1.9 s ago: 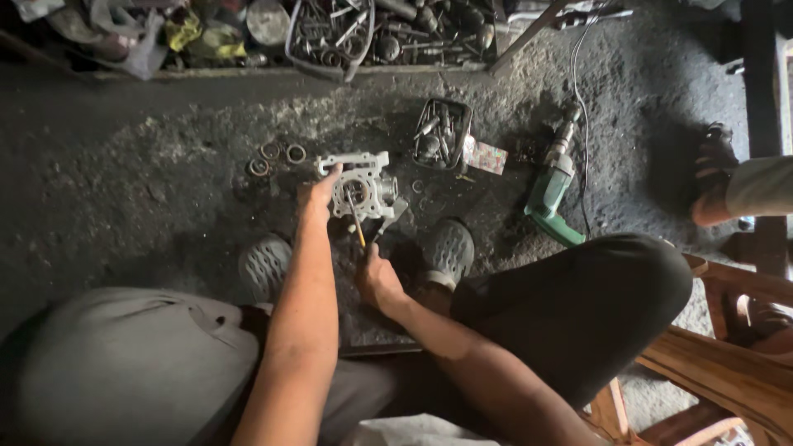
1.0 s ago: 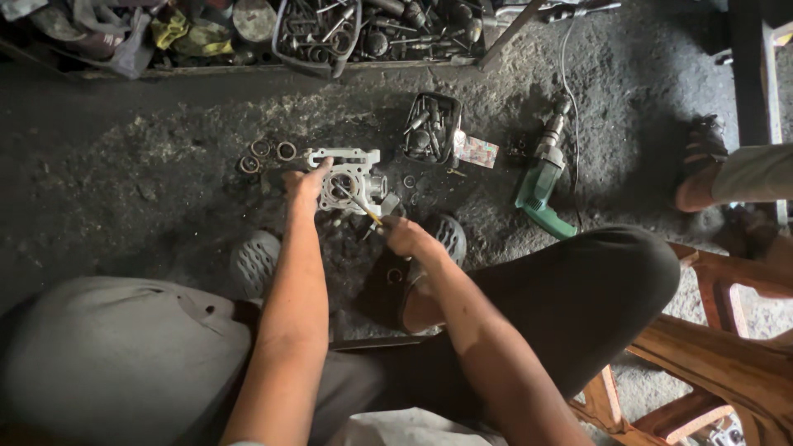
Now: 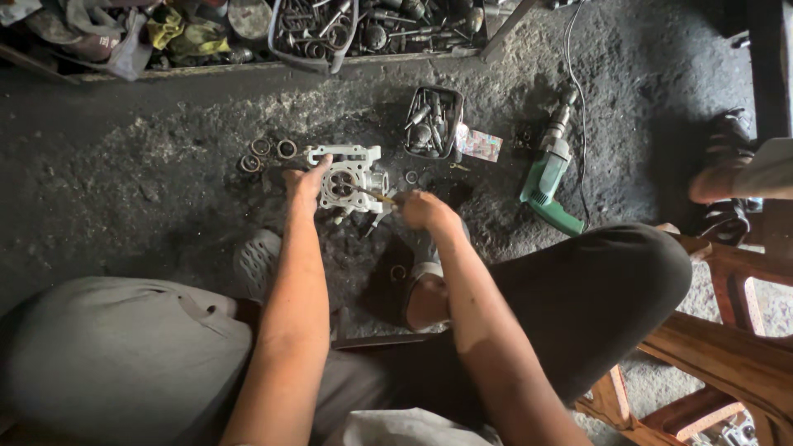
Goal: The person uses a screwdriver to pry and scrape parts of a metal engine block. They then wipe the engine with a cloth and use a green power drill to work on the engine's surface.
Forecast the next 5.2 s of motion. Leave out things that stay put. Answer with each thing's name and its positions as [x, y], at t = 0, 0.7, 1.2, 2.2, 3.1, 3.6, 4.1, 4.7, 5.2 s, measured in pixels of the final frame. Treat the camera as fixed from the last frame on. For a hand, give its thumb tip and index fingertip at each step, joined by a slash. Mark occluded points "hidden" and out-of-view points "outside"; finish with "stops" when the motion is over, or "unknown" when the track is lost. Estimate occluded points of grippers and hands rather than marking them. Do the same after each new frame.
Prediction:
silver metal engine block: [347, 181] [339, 185] [327, 185] [294, 182] [291, 193] [271, 202] [266, 216] [265, 218] [264, 201]
screwdriver with yellow neck: [383, 199] [338, 208] [318, 228] [327, 190] [322, 188] [289, 227] [266, 238] [274, 240] [299, 230]
left hand: [331, 152]/[310, 149] [308, 151]/[287, 160] [287, 154]/[284, 180] [262, 169]/[252, 166] [289, 152]/[257, 152] [262, 180]/[245, 169] [267, 180]/[246, 178] [248, 191]/[232, 189] [258, 165]/[233, 162]
right hand: [391, 211]/[391, 204] [328, 215]/[324, 221] [307, 250]/[319, 249] [315, 209]/[322, 217] [334, 200]/[339, 195] [311, 231]/[313, 217] [285, 228]/[287, 226] [290, 245]/[292, 225] [321, 234]/[329, 228]

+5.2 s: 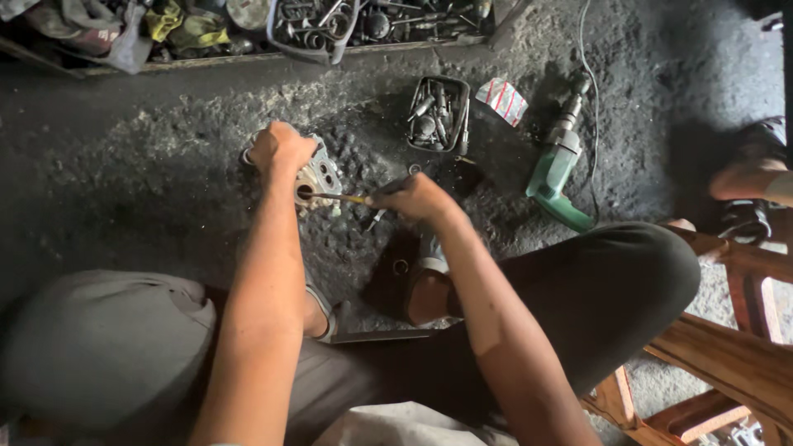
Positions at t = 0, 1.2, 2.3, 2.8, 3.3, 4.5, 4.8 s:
silver metal engine block: [316, 176] [311, 165] [294, 179] [307, 184] [314, 192] [323, 178] [321, 174]
screwdriver with yellow neck: [354, 199] [329, 209] [311, 231] [333, 215] [329, 216] [337, 199] [320, 207]
left hand: [313, 142]/[289, 139] [307, 127]/[279, 125] [295, 152]/[279, 143] [309, 152]/[272, 150] [294, 157]/[283, 161] [329, 153]/[301, 154] [330, 155]/[303, 156]
right hand: [375, 203]/[380, 199] [338, 218]/[350, 236] [336, 249]/[336, 237] [349, 231]/[355, 226] [346, 227]/[349, 235] [354, 192]/[365, 189] [337, 191]/[343, 197]

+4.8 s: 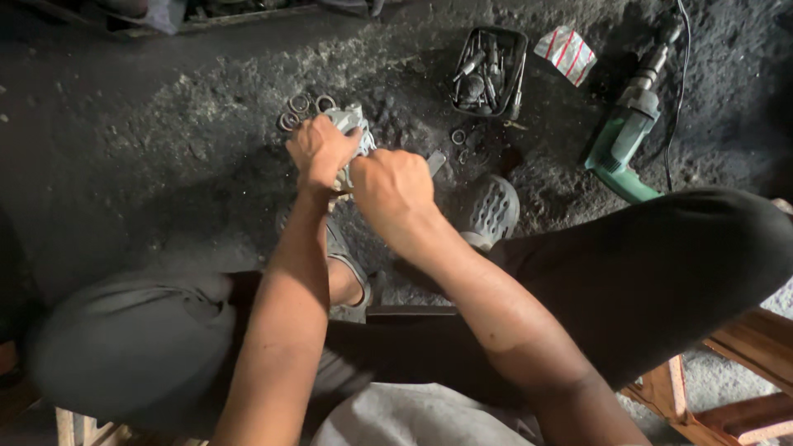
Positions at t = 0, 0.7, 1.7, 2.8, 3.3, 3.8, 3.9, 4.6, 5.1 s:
silver metal engine block: [351, 151] [358, 163] [349, 158] [361, 158] [358, 164] [358, 167] [359, 159] [344, 161] [341, 159]
screwdriver with yellow neck: [347, 191] [381, 185] [371, 196] [370, 184] [369, 182] [364, 173] [376, 159] [357, 189] [384, 201]
left hand: [359, 130]/[333, 131] [340, 126]/[328, 128] [320, 121]/[304, 128] [343, 120]/[330, 124] [355, 125]/[334, 133] [342, 122]/[334, 129] [352, 128]/[334, 132] [333, 128]/[318, 133] [325, 122]/[302, 129]
right hand: [364, 174]/[371, 181] [404, 188]/[406, 189] [386, 205]/[394, 213] [394, 192]/[385, 188] [393, 164]/[393, 164] [379, 165]/[376, 151] [384, 156]/[383, 142] [376, 181]/[379, 184] [398, 211]/[412, 206]

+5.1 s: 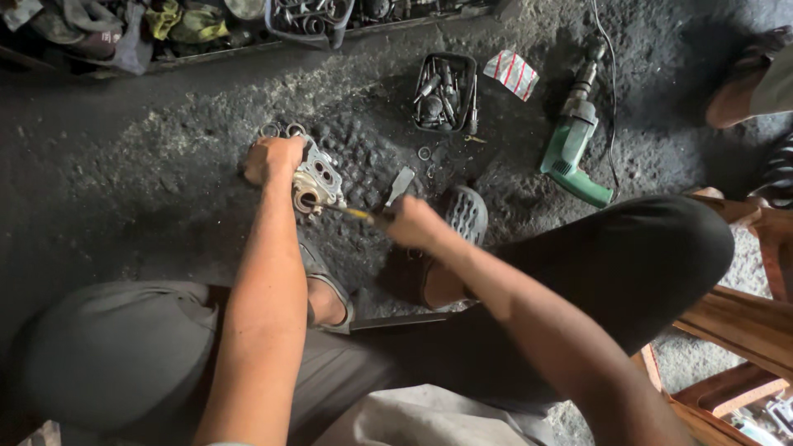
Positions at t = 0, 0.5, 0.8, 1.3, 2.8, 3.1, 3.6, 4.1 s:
silver metal engine block: [315, 177] [314, 172] [315, 170] [314, 176] [335, 175] [333, 173] [336, 173] [343, 172]
screwdriver with yellow neck: [358, 213] [357, 227] [341, 228] [325, 241] [349, 224] [350, 232] [360, 214] [368, 176]
left hand: [297, 143]/[275, 151] [289, 134]/[276, 140] [286, 131]/[275, 137] [285, 141]/[274, 145] [311, 133]/[298, 144] [310, 134]/[298, 144] [319, 134]/[306, 140] [347, 145]/[333, 139]
right hand: [372, 221]/[386, 217] [370, 243]/[378, 237] [352, 246]/[361, 266] [332, 258]/[337, 284] [355, 235]/[351, 237] [349, 238]/[355, 239] [372, 244]/[371, 223] [378, 172]/[387, 159]

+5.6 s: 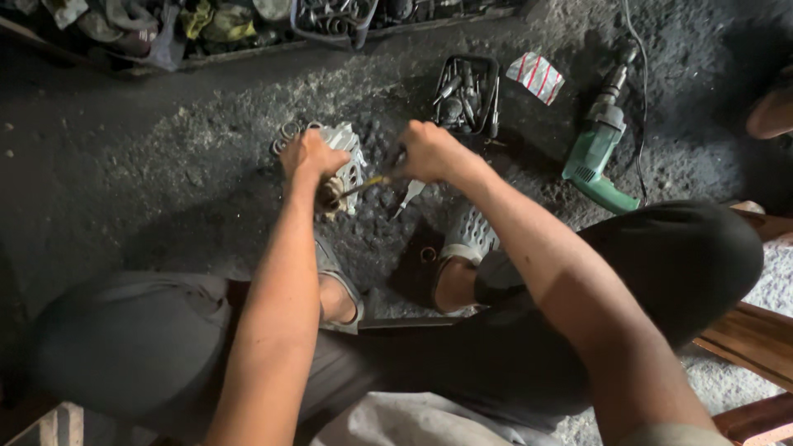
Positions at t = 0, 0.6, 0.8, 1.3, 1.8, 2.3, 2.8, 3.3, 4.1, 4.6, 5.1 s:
silver metal engine block: [341, 172] [330, 169] [334, 164] [326, 162] [324, 160] [331, 157] [352, 162] [350, 168] [343, 166] [339, 160] [329, 150]
screwdriver with yellow neck: [374, 182] [361, 200] [371, 194] [365, 196] [360, 206] [367, 200] [359, 189] [371, 182] [358, 185] stops
left hand: [343, 156]/[325, 147] [328, 148]/[305, 144] [334, 139]/[312, 138] [326, 139]/[303, 135] [323, 135]/[301, 133] [333, 128]/[309, 126] [346, 117]/[329, 116] [349, 125]/[333, 123] [337, 128]/[320, 130] [330, 125]/[306, 127] [331, 113]/[288, 115]
right hand: [385, 178]/[386, 166] [378, 208]/[384, 197] [386, 200]/[393, 199] [380, 203]/[388, 198] [376, 216]/[389, 211] [386, 220]/[392, 210] [361, 203]/[355, 212] [389, 182]/[394, 192] [370, 185]/[374, 191] [372, 200]/[376, 201] [360, 188]/[366, 188]

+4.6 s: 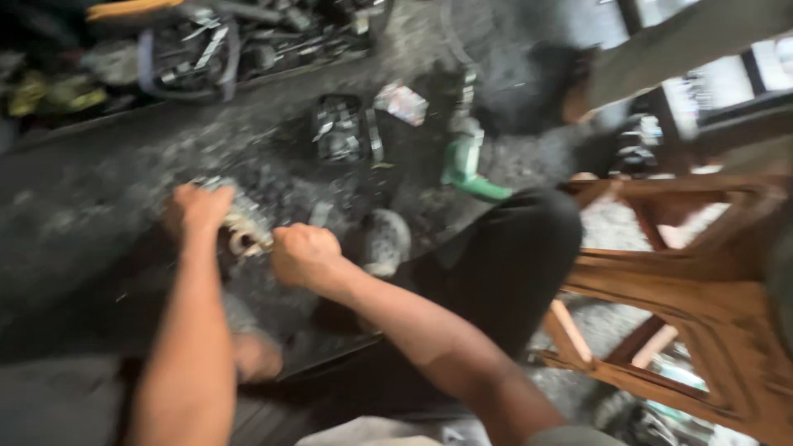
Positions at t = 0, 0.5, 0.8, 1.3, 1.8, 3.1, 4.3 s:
silver metal engine block: [242, 225] [229, 218] [227, 219] [221, 221] [224, 226] [240, 231] [246, 232]
screwdriver with yellow neck: [264, 246] [265, 247] [257, 255] [249, 252] [257, 270] [250, 269] [262, 273]
left hand: [224, 194]/[198, 200] [223, 181]/[175, 192] [220, 184]/[173, 196] [217, 186]/[174, 200] [209, 190]/[184, 196] [211, 191]/[195, 205] [206, 198]/[193, 212]
right hand: [283, 256]/[287, 256] [267, 248]/[274, 246] [260, 270]/[277, 272] [267, 271]/[275, 272] [273, 290]/[275, 280] [262, 275]/[256, 298] [271, 287]/[269, 309]

